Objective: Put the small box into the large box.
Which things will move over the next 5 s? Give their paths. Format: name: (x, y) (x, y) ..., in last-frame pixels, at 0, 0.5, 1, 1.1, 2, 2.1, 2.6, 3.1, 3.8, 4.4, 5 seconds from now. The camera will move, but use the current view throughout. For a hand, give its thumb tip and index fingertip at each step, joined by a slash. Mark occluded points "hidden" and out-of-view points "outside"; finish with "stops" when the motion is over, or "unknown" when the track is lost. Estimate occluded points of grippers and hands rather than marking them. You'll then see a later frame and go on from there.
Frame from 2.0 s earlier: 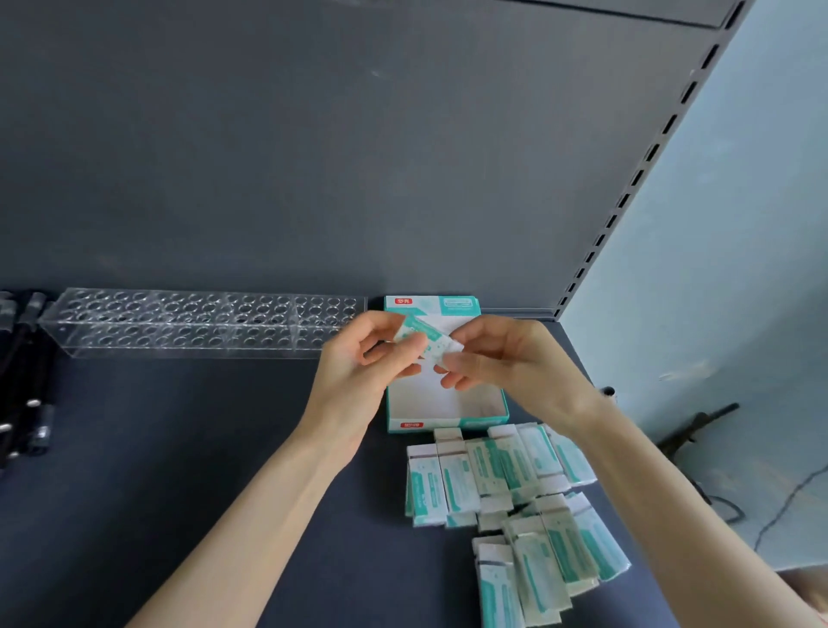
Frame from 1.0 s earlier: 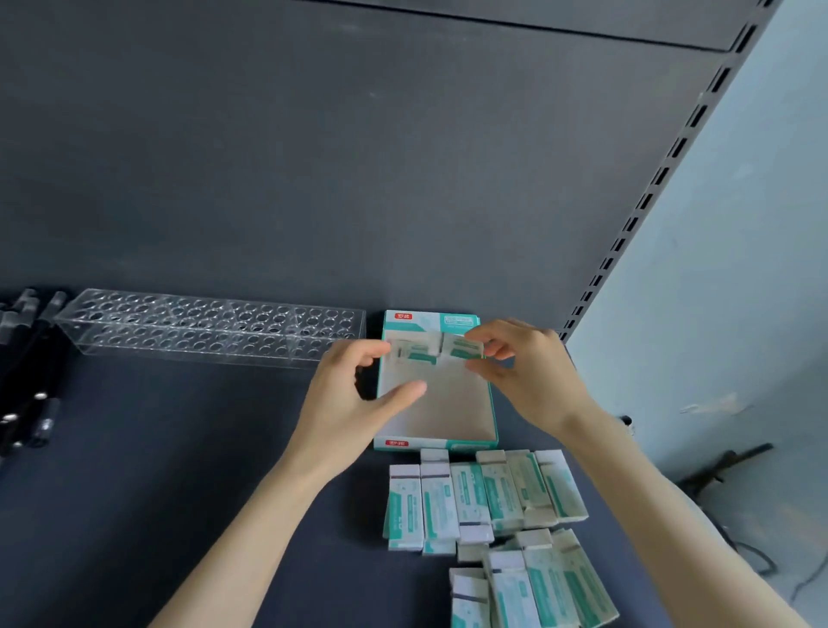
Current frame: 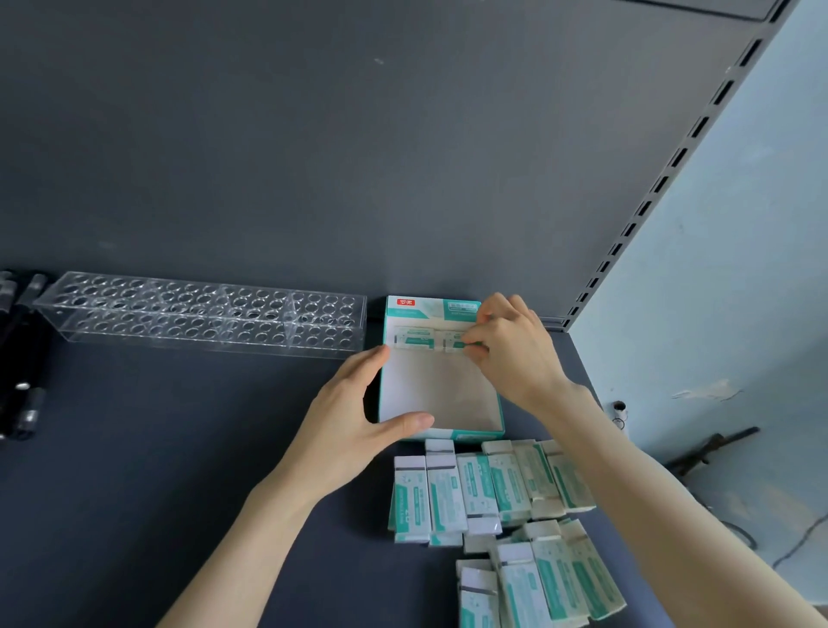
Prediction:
small white and teal box: (445, 495) (445, 495) (445, 495) (445, 495) (451, 384) (443, 378) (424, 358) (414, 357) stops
small white and teal box: (411, 500) (411, 500) (411, 500) (410, 498) (388, 393) (373, 376) (355, 376) (358, 382) (404, 373) (459, 364) (461, 358)
left hand: (431, 415)/(387, 330) (426, 390)/(398, 338) (431, 527)/(413, 440) (431, 526)/(414, 451) (437, 389)/(433, 402) (418, 375)/(413, 391) (382, 377)/(377, 378) (386, 382)/(384, 378) (394, 352)/(393, 339) (428, 402)/(394, 338) (430, 428)/(389, 339)
right hand: (473, 329)/(456, 328) (469, 350)/(464, 340) (434, 530)/(422, 439) (435, 522)/(422, 439) (487, 378)/(475, 390) (472, 379)/(475, 375) (435, 362)/(434, 352) (429, 361)/(420, 356) (430, 402)/(428, 366) (470, 374)/(463, 356) (475, 349)/(460, 346)

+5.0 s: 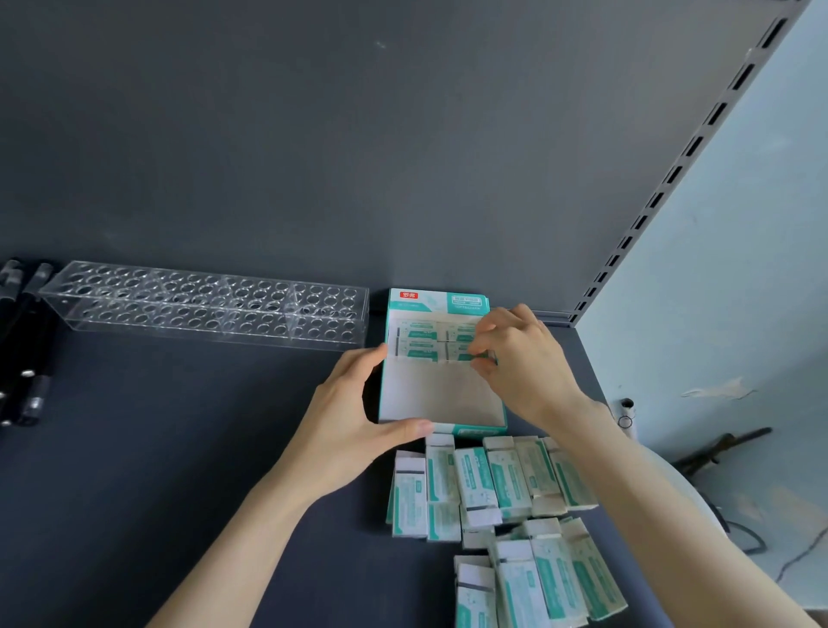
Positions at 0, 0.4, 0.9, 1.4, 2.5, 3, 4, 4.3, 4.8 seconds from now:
small white and teal box: (507, 474) (507, 474) (507, 474) (510, 480) (434, 364) (424, 370) hidden hidden hidden
small white and teal box: (476, 483) (476, 483) (476, 483) (464, 486) (336, 375) (354, 383) (426, 372) (446, 380) (435, 382)
left hand: (431, 423)/(391, 332) (431, 423)/(391, 331) (516, 529)/(483, 438) (490, 517)/(479, 446) (385, 377)/(357, 376) (393, 384)/(367, 388) (424, 370)/(419, 341) (437, 399)/(436, 367) (436, 372)/(408, 364)
right hand: (479, 343)/(463, 339) (474, 343)/(463, 344) (502, 495)/(497, 431) (501, 508)/(495, 445) (443, 373)/(440, 354) (437, 371)/(428, 360) (447, 391)/(455, 373) (475, 365)/(473, 362) (435, 420)/(447, 377)

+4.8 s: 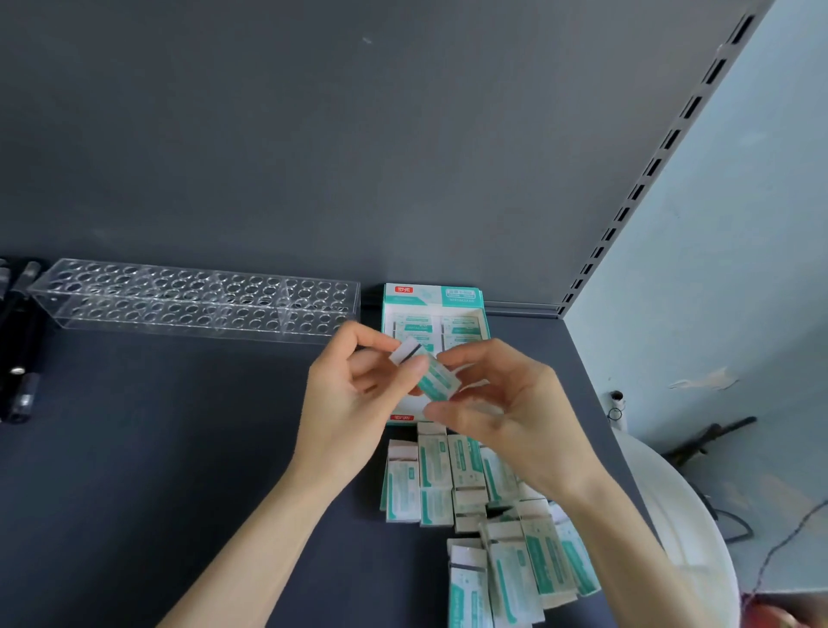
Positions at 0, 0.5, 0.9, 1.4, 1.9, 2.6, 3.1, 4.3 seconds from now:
small white and teal box: (426, 370) (467, 368) stops
small white and teal box: hidden (561, 468) (561, 468) (561, 468) (561, 468) (573, 458) (538, 422) (413, 380)
small white and teal box: (527, 461) (527, 461) (527, 461) (527, 461) (527, 461) (530, 460) (433, 417) (347, 359)
left hand: (426, 360)/(399, 353) (430, 405)/(392, 329) (426, 401)/(389, 329) (425, 402)/(387, 330) (482, 487)/(463, 459) (559, 471)/(541, 426) (460, 388)/(458, 399) (354, 341)/(359, 328)
right hand: (426, 407)/(437, 365) (475, 367)/(464, 354) (469, 358)/(458, 359) (469, 359)/(461, 346) (540, 468)/(549, 419) (568, 473)/(573, 455) (542, 434)/(556, 421) (424, 385)/(419, 380)

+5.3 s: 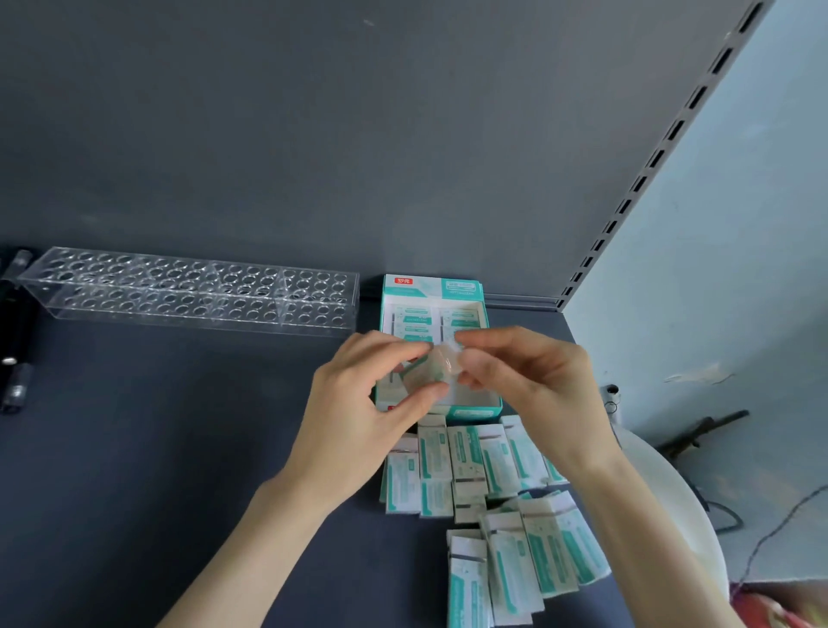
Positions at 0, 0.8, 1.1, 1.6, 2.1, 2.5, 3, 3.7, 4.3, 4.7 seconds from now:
small white and teal box: (430, 370) (474, 375) stops
small white and teal box: (433, 448) (433, 448) (433, 448) (433, 448) (433, 448) (432, 443) (449, 400) (418, 390) (418, 397) (418, 397)
small white and teal box: (402, 477) (402, 477) (402, 477) (402, 477) (402, 477) (387, 464) (366, 400) (343, 388) (380, 383) (432, 388)
left hand: (443, 384)/(435, 348) (418, 401)/(391, 331) (422, 399)/(393, 340) (422, 399)/(395, 340) (426, 496)/(401, 430) (399, 472)/(381, 428) (427, 400)/(394, 397) (383, 389)/(367, 387) (381, 358)/(392, 356) (406, 390)/(411, 360)
right hand: (468, 357)/(456, 340) (492, 383)/(489, 371) (481, 381)/(474, 374) (471, 376)/(465, 374) (438, 498)/(440, 437) (439, 451)/(435, 445) (486, 390)/(477, 386) (433, 394)/(428, 373) (426, 398)/(421, 374) (466, 383)/(461, 373)

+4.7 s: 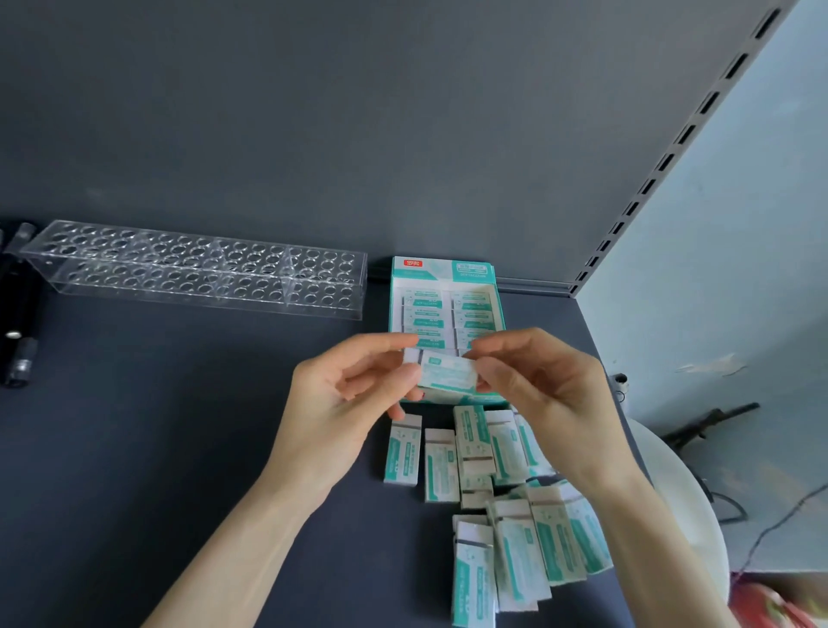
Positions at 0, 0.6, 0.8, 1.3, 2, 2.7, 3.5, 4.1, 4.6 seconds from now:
small white and teal box: (441, 372) (462, 379) (491, 367) (479, 381) stops
small white and teal box: (474, 439) (474, 439) (474, 439) (474, 439) (474, 439) (466, 420) (455, 388) (436, 305) (423, 294)
small white and teal box: (402, 451) (402, 451) (402, 451) (402, 451) (402, 451) (387, 414) (395, 354) (350, 329) (368, 342)
left hand: (414, 373)/(420, 342) (439, 392)/(420, 345) (429, 389)/(401, 321) (427, 386)/(400, 327) (433, 464)/(392, 417) (406, 421)/(404, 414) (447, 356)/(441, 351) (384, 318)/(374, 336) (393, 341)/(393, 349)
right hand: (477, 367)/(472, 356) (480, 394)/(481, 369) (506, 377)/(505, 353) (493, 378)/(486, 380) (460, 471)/(474, 418) (506, 433)/(482, 418) (465, 375)/(440, 335) (451, 302)/(447, 285) (438, 302)/(431, 294)

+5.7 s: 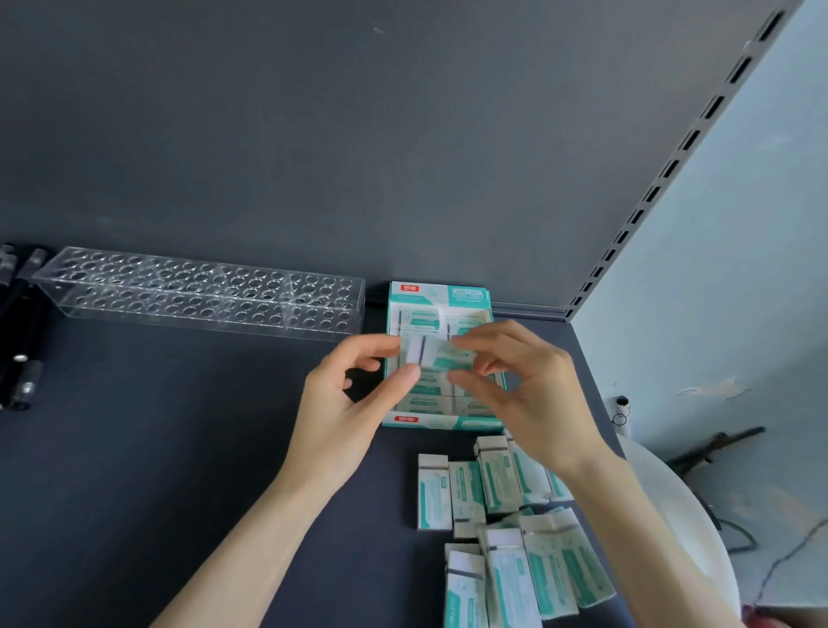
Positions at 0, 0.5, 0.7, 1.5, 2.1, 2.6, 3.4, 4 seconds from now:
small white and teal box: (437, 352) (469, 325) (467, 324) (476, 337) (476, 337) (476, 337) hidden hidden
small white and teal box: (549, 567) (549, 567) (549, 567) (545, 567) (542, 566) (498, 468) (438, 337) (423, 339)
small white and teal box: (464, 593) (464, 593) (464, 593) (464, 593) (447, 560) (422, 459) (360, 350) (361, 353)
left hand: (424, 369)/(407, 346) (437, 417)/(394, 333) (436, 415)/(394, 332) (484, 546)/(463, 498) outside/(468, 559) (434, 489)/(429, 477) (377, 337)/(377, 336) (365, 332)/(380, 325)
right hand: (452, 373)/(449, 342) (480, 328)/(471, 319) (475, 321)/(462, 327) (515, 539)/(511, 506) outside/(541, 550) (509, 544)/(516, 468) (444, 344)/(446, 330) (438, 340)/(425, 334)

